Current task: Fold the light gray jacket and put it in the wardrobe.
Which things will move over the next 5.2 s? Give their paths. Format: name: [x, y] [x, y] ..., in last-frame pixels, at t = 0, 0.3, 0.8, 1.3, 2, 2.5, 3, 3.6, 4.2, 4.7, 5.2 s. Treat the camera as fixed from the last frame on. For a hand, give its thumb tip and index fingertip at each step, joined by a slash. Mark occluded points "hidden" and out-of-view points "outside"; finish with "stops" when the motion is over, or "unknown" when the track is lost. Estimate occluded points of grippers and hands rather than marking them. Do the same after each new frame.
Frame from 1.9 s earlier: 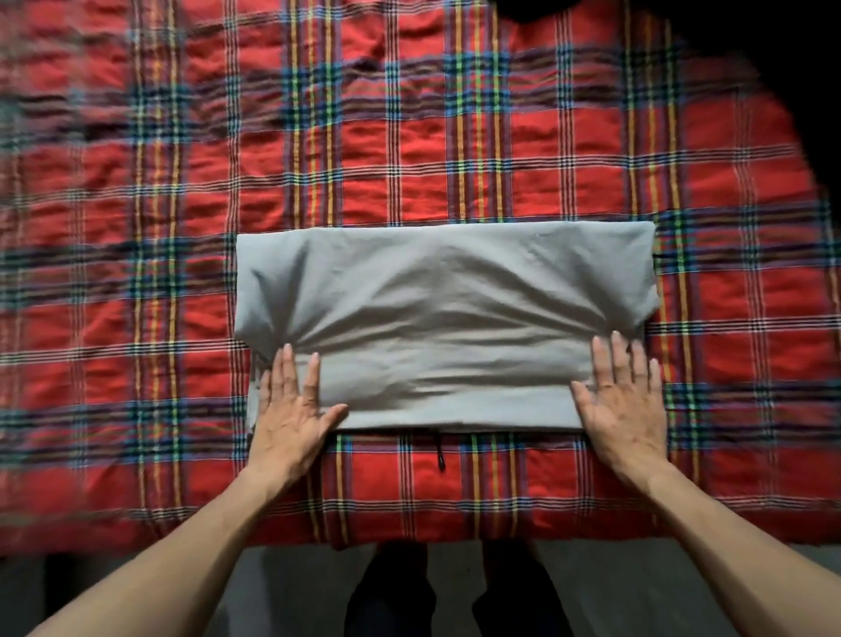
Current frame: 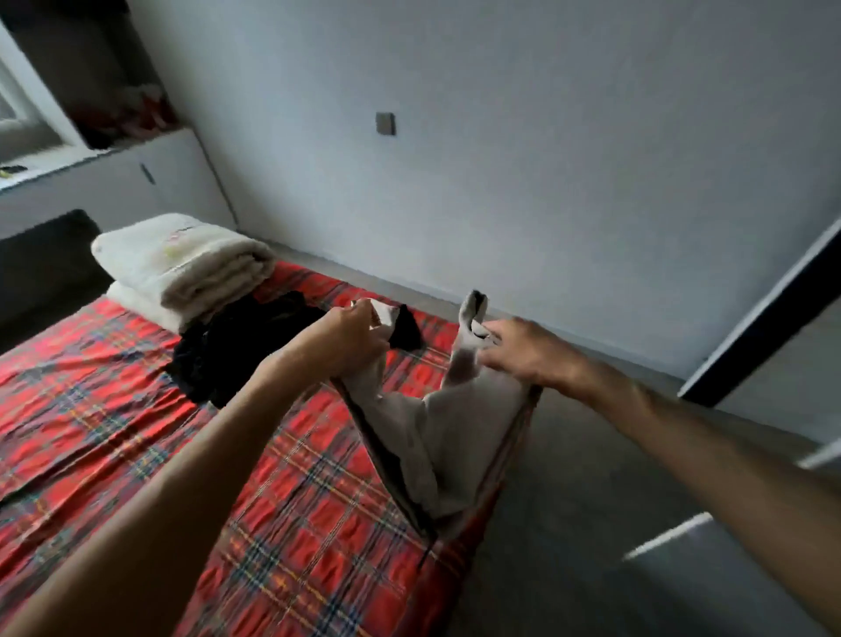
light gray jacket: [440, 440] [822, 602] hidden hidden hidden hidden hidden hidden hidden hidden hidden
left hand: [406, 321]/[402, 305] [756, 388]/[789, 407] unknown
right hand: [495, 359]/[504, 357] outside unknown

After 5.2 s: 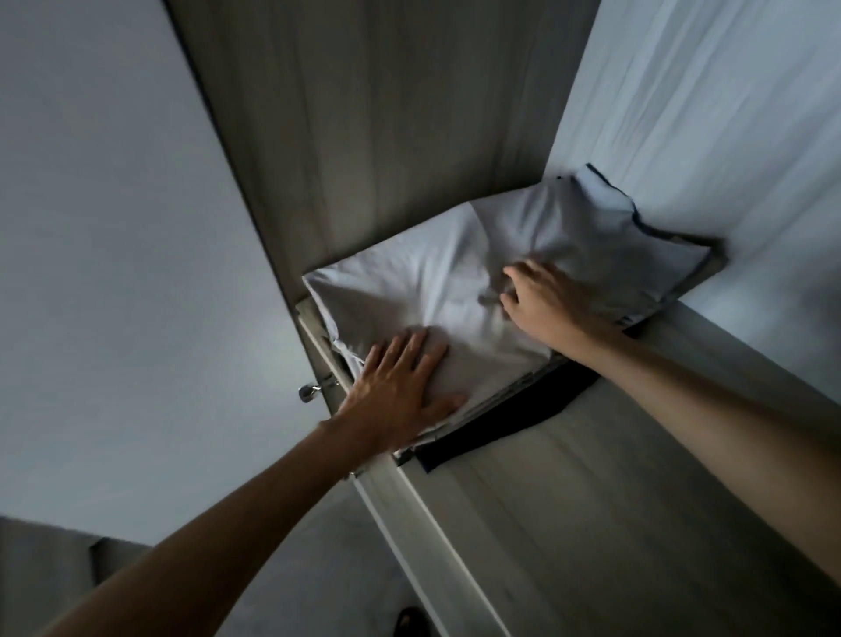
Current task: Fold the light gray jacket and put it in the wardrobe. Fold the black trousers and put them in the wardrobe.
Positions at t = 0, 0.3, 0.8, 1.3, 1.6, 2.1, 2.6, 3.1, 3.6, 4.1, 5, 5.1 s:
left hand: [452, 391]/[426, 354] [185, 487]/[187, 452] outside unknown
right hand: [495, 296]/[496, 274] [219, 428]/[218, 418] outside outside outside outside outside outside unknown

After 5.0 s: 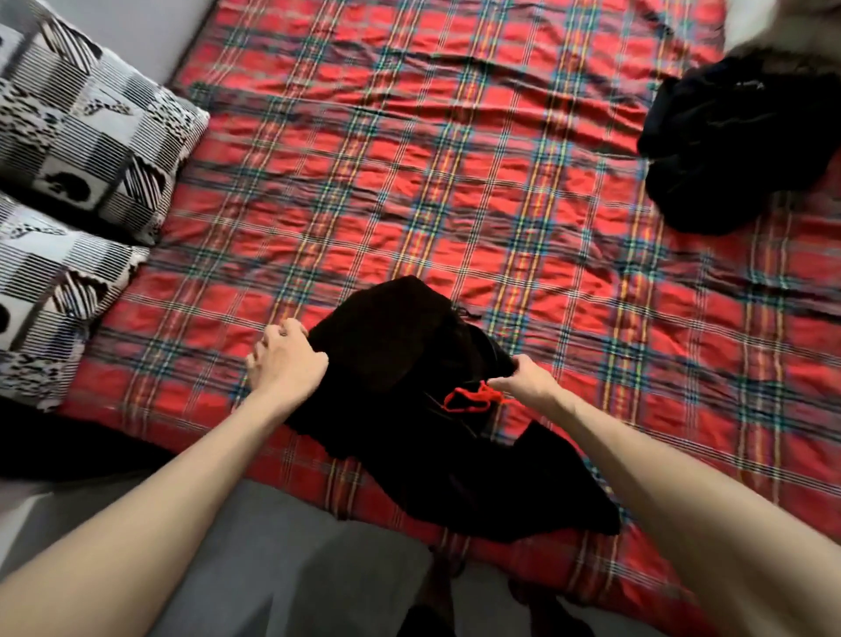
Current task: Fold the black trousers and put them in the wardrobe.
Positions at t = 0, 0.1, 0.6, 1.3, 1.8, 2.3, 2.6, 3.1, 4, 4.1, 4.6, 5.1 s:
black trousers with red drawstring: [427, 420] [433, 417] [463, 384] hidden hidden hidden hidden hidden hidden hidden hidden hidden
left hand: [320, 355]/[306, 335] [355, 349]/[332, 317] [466, 297]/[481, 243] unknown
right hand: [481, 380]/[503, 370] [471, 374]/[498, 370] [530, 265]/[543, 250] unknown

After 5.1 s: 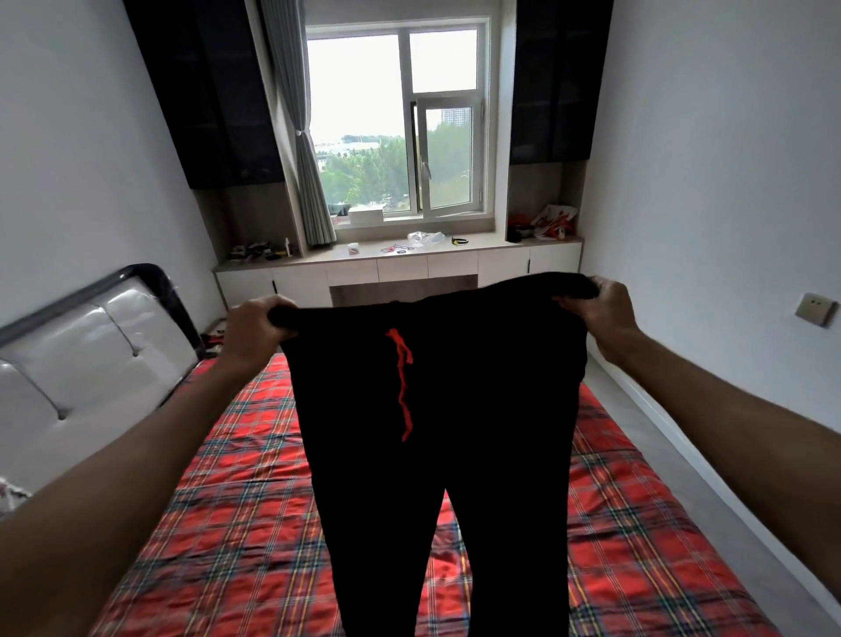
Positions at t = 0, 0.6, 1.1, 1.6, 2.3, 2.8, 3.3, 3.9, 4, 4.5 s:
black trousers with red drawstring: [440, 460] [459, 494] hidden hidden outside [445, 589] [451, 615] [442, 634] outside outside
left hand: [295, 335]/[301, 315] [248, 291]/[228, 289] unknown
right hand: [554, 303]/[564, 288] [641, 276]/[628, 269] unknown

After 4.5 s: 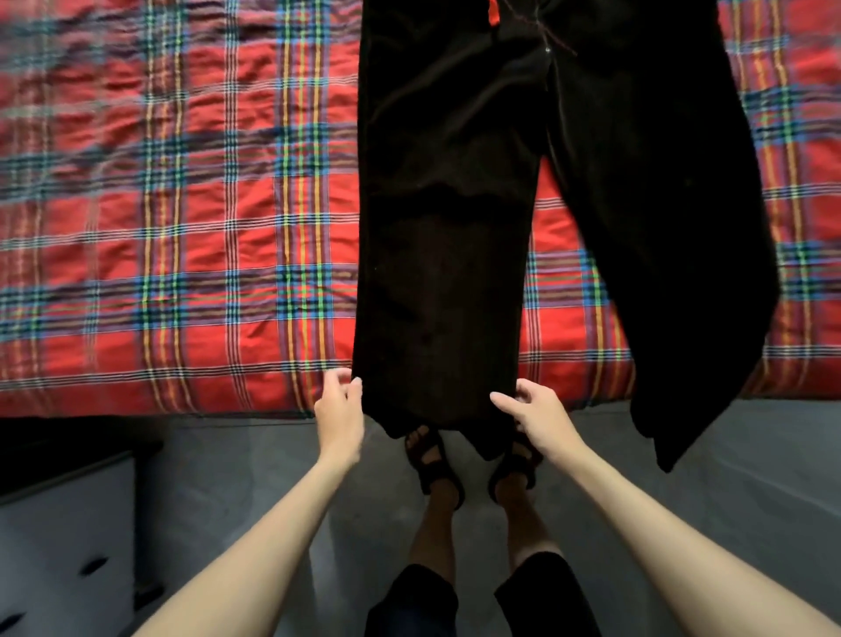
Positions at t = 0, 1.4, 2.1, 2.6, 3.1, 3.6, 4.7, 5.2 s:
black trousers with red drawstring: [545, 164] [599, 162] [634, 202] [796, 132] outside [524, 80] [543, 37] [543, 41]
left hand: [357, 380]/[354, 379] [319, 461]/[307, 495] [298, 513]/[296, 515] [231, 521]/[234, 438] outside outside [381, 104]/[376, 121] [366, 120]/[358, 133]
right hand: [490, 395]/[494, 400] [500, 492]/[508, 488] [565, 551]/[541, 557] [682, 564]/[665, 508] outside outside [506, 111]/[524, 75] [509, 166]/[518, 168]

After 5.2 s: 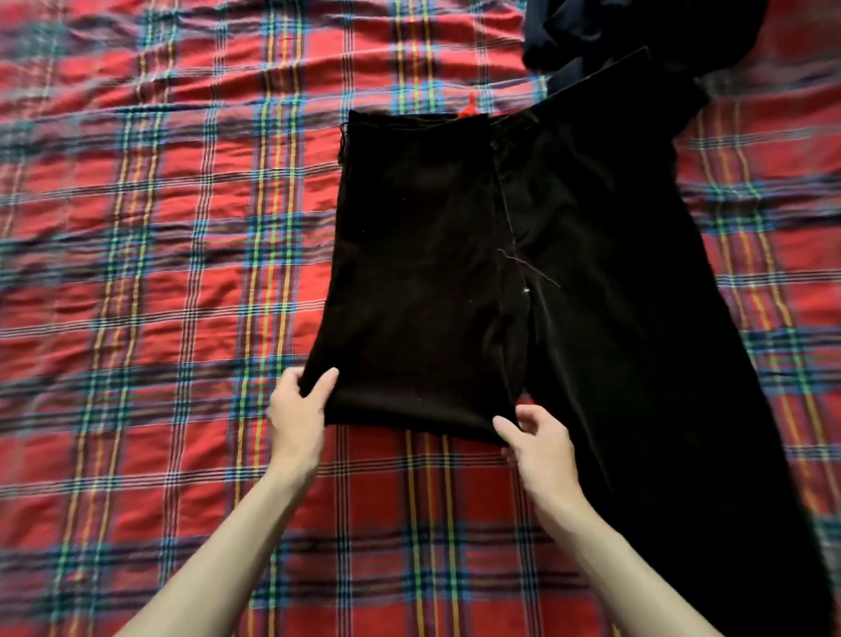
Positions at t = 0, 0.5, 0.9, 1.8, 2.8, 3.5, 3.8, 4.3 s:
black trousers with red drawstring: [526, 296] [551, 331] [598, 383] outside outside hidden outside outside
left hand: [332, 375]/[323, 386] [579, 568]/[574, 566] outside unknown
right hand: [496, 424]/[507, 423] outside outside unknown

